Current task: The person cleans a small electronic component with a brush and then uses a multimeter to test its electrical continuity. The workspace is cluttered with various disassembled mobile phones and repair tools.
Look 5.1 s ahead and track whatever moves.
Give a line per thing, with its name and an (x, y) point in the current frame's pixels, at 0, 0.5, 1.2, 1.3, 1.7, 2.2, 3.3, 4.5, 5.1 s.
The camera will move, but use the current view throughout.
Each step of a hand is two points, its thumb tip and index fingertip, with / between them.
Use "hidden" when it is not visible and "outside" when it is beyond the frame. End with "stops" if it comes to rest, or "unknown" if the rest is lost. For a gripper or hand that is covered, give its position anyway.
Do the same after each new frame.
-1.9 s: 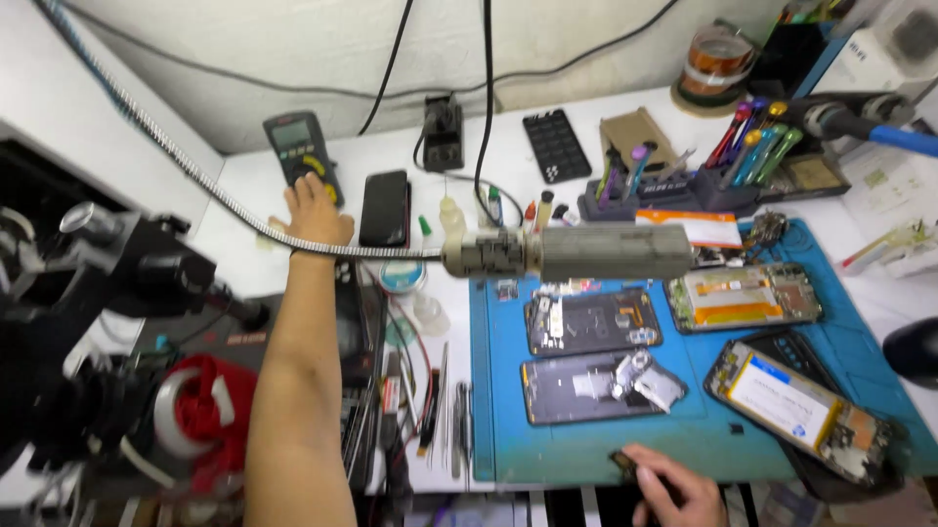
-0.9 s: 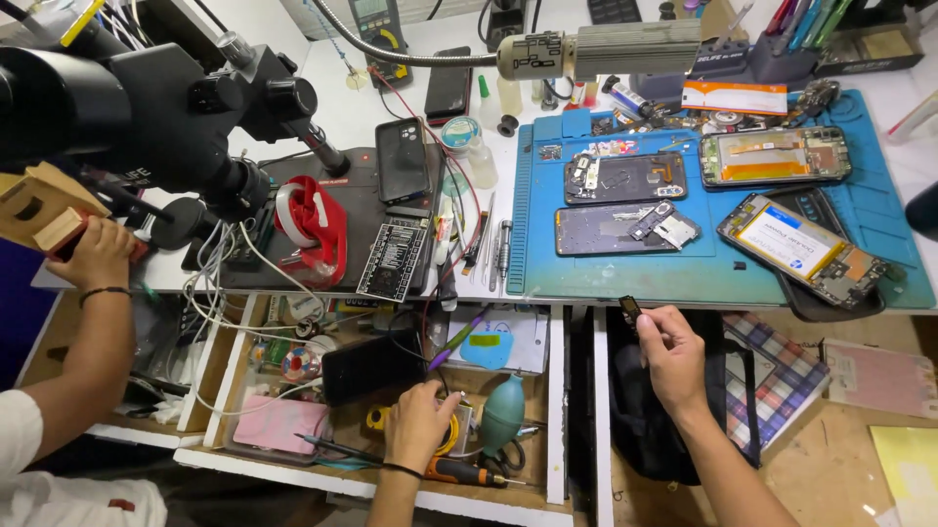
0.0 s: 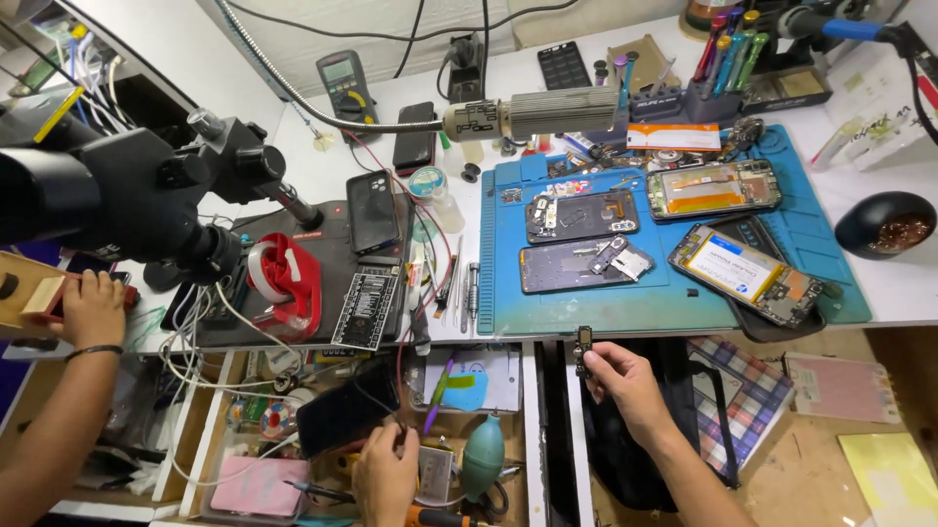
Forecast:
small phone circuit board: (583, 348) (591, 351) (588, 346) (591, 346) (587, 348) (588, 349) (583, 346) (498, 373) (509, 367)
white charging cable: (198, 388) (198, 388) (198, 388) (198, 388) (198, 388) (194, 401) (227, 397) (321, 353) (332, 349)
black smartphone: (347, 410) (347, 410) (347, 410) (347, 410) (362, 409) (367, 406) (362, 413) stops
left hand: (406, 432)/(405, 446) (370, 419)/(370, 405) (317, 445)/(315, 435) (330, 446)/(326, 435) (337, 449)/(337, 444) (340, 448)/(339, 441) (290, 434)/(286, 405) (472, 387)/(474, 374) (484, 379)/(485, 366)
right hand: (586, 356)/(583, 366) (593, 357)/(590, 365) (591, 356)/(589, 366) (595, 355)/(592, 364) (590, 356)/(589, 366) (590, 356)/(587, 366) (582, 355)/(572, 351) (500, 370)/(499, 380) (509, 365)/(516, 380)

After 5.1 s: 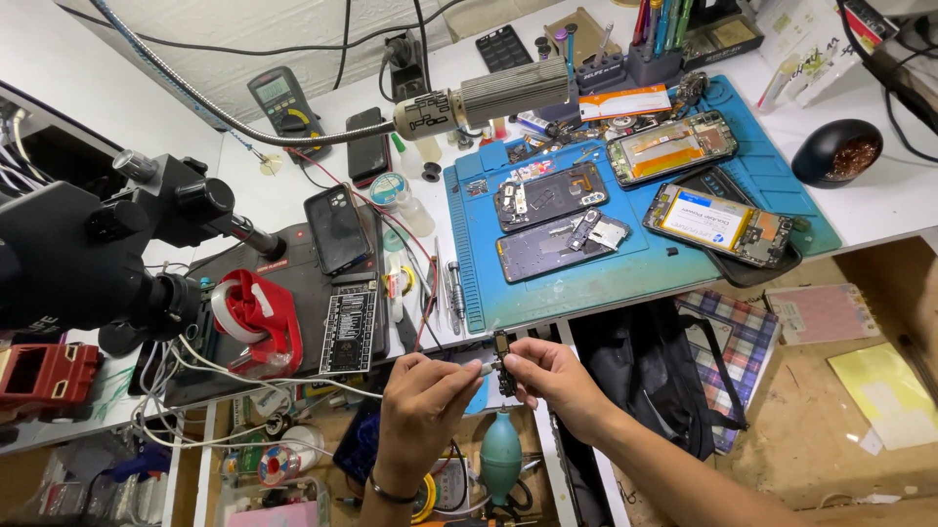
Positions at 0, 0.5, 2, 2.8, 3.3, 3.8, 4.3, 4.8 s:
small phone circuit board: (504, 362) (506, 359) (514, 375) (509, 386) (505, 382) (496, 377) (497, 380) (513, 387)
white charging cable: (315, 381) (319, 379) (322, 385) (317, 386) (317, 386) (314, 405) (312, 407) (341, 383)
left hand: (480, 379)/(480, 365) (484, 377)/(485, 364) (494, 393)/(491, 381) (490, 399)/(484, 380) (483, 395)/(480, 378) (475, 385)/(467, 414) (478, 387)/(467, 418) (497, 401)/(493, 390)
right hand: (503, 359)/(513, 373) (506, 356)/(512, 368) (511, 371)/(527, 387) (514, 377)/(521, 402) (514, 380)/(492, 388) (510, 388)/(526, 414) (507, 389)/(522, 418) (517, 379)/(534, 405)

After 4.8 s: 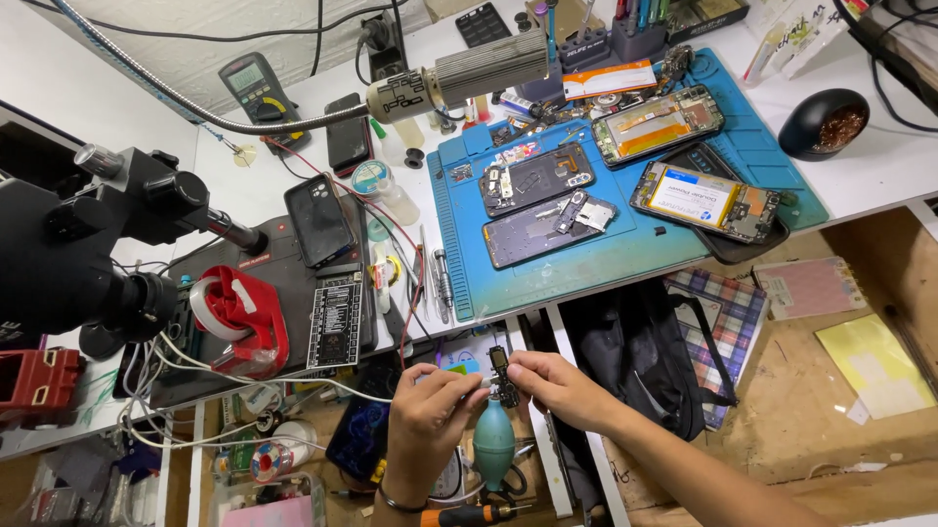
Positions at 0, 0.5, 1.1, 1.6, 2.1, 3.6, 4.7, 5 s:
small phone circuit board: (503, 376) (508, 382) (488, 300) (486, 291) (492, 293) (514, 358) (521, 371) (510, 341)
white charging cable: (322, 381) (329, 392) (365, 362) (371, 364) (380, 366) (370, 384) stops
left hand: (487, 391)/(482, 380) (493, 400)/(487, 392) (475, 323)/(469, 309) (480, 309)/(471, 300) (483, 312)/(475, 303) (497, 370)/(493, 363) (505, 386)/(503, 381) (496, 356)/(491, 342)
right hand: (506, 368)/(524, 393) (507, 378)/(526, 403) (523, 349)/(513, 354) (509, 360)/(520, 400) (512, 361)/(492, 372) (519, 354)/(530, 382) (521, 362)/(526, 388) (538, 330)/(525, 363)

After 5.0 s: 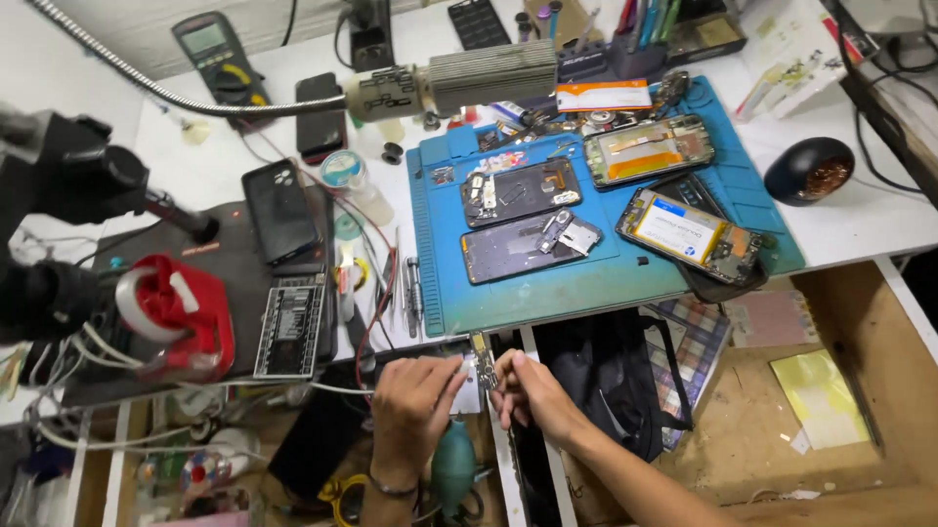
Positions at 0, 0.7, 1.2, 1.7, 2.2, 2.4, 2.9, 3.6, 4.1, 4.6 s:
small phone circuit board: (484, 362) (458, 303) stops
black smartphone: (317, 444) (317, 444) (317, 444) (317, 444) (334, 428) (335, 421) (299, 467) (283, 419) (281, 432) (281, 432)
left hand: (467, 376)/(464, 362) (452, 324)/(443, 313) (405, 393)/(407, 359) (592, 429)/(576, 366) (353, 459)/(313, 404) (355, 452)/(307, 395) (299, 516)/(290, 432) (317, 443)/(307, 420) (310, 475)/(334, 447) (312, 474)/(328, 453)
right hand: (513, 351)/(496, 383) (520, 361)/(527, 400) (528, 356)/(526, 390) (519, 386)/(463, 391) (559, 354)/(562, 401) (548, 360)/(537, 389) (562, 341)/(554, 364) (559, 342)/(552, 362) (536, 366)/(528, 373) (544, 352)/(510, 346)

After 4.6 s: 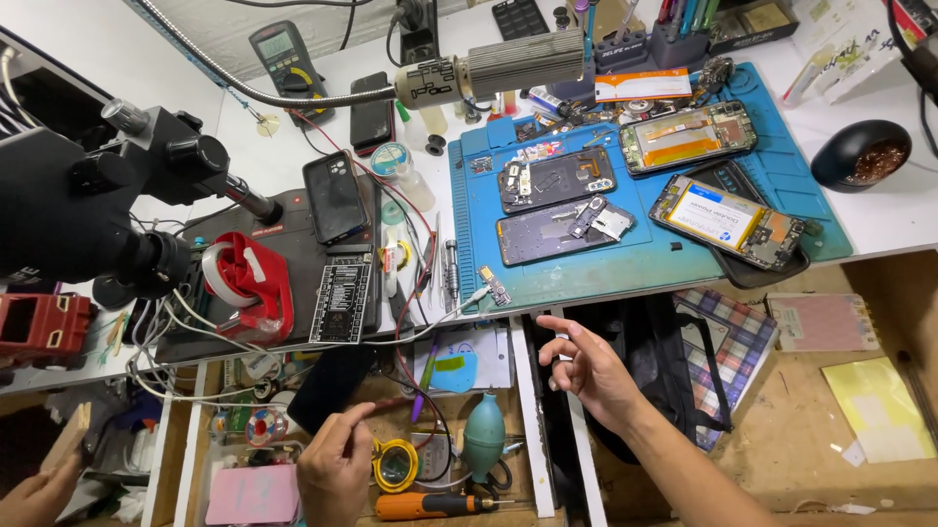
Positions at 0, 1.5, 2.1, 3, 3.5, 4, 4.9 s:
black multimeter probe: hidden (399, 309) (406, 322) (373, 385) (452, 419) (440, 453) (472, 479)
red multimeter probe: (428, 255) (430, 257) (382, 334) (398, 430) (452, 459) (481, 488) (564, 367)
left hand: (356, 423)/(370, 406) (417, 386)/(419, 407) (379, 346)/(391, 355) (374, 426)/(370, 374) (486, 461)/(430, 415) (470, 468)/(487, 457) (488, 479)/(491, 499)
right hand: (571, 325)/(538, 321) (556, 340)/(539, 341) (405, 506)/(412, 520) (429, 489)/(458, 494) (450, 448)/(425, 415) (465, 460)/(475, 501) (556, 341)/(543, 340)

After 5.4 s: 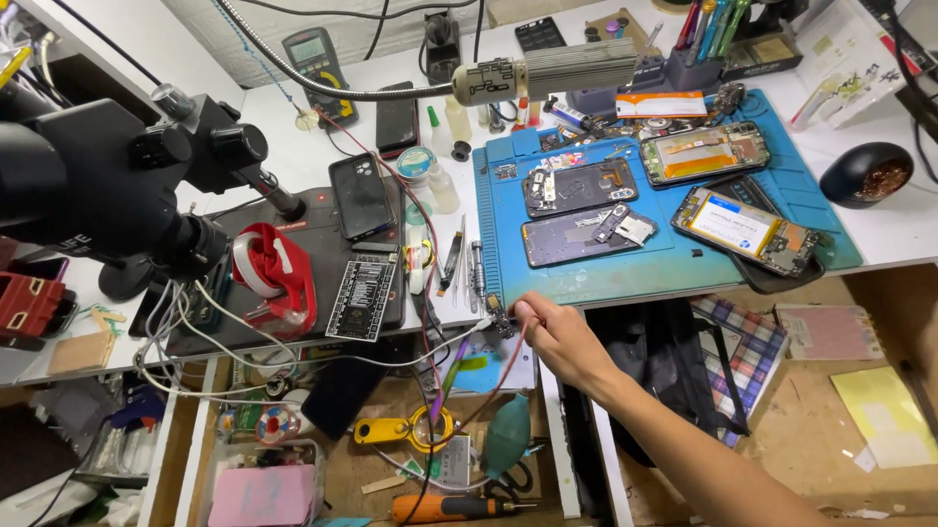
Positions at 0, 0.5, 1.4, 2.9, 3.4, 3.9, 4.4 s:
small phone circuit board: (500, 316) (519, 311) (544, 304) (534, 290) stops
white charging cable: (388, 365) (388, 365) (417, 336) stops
red multimeter probe: (550, 322) (575, 333) (607, 287) (627, 302) (633, 296) (682, 313) (668, 333)
right hand: (523, 313)/(516, 323) (486, 344)/(492, 305) (533, 294)/(544, 282) (559, 309)/(542, 298) (588, 293)/(572, 290) (666, 278)/(675, 290) (645, 317)/(649, 302)

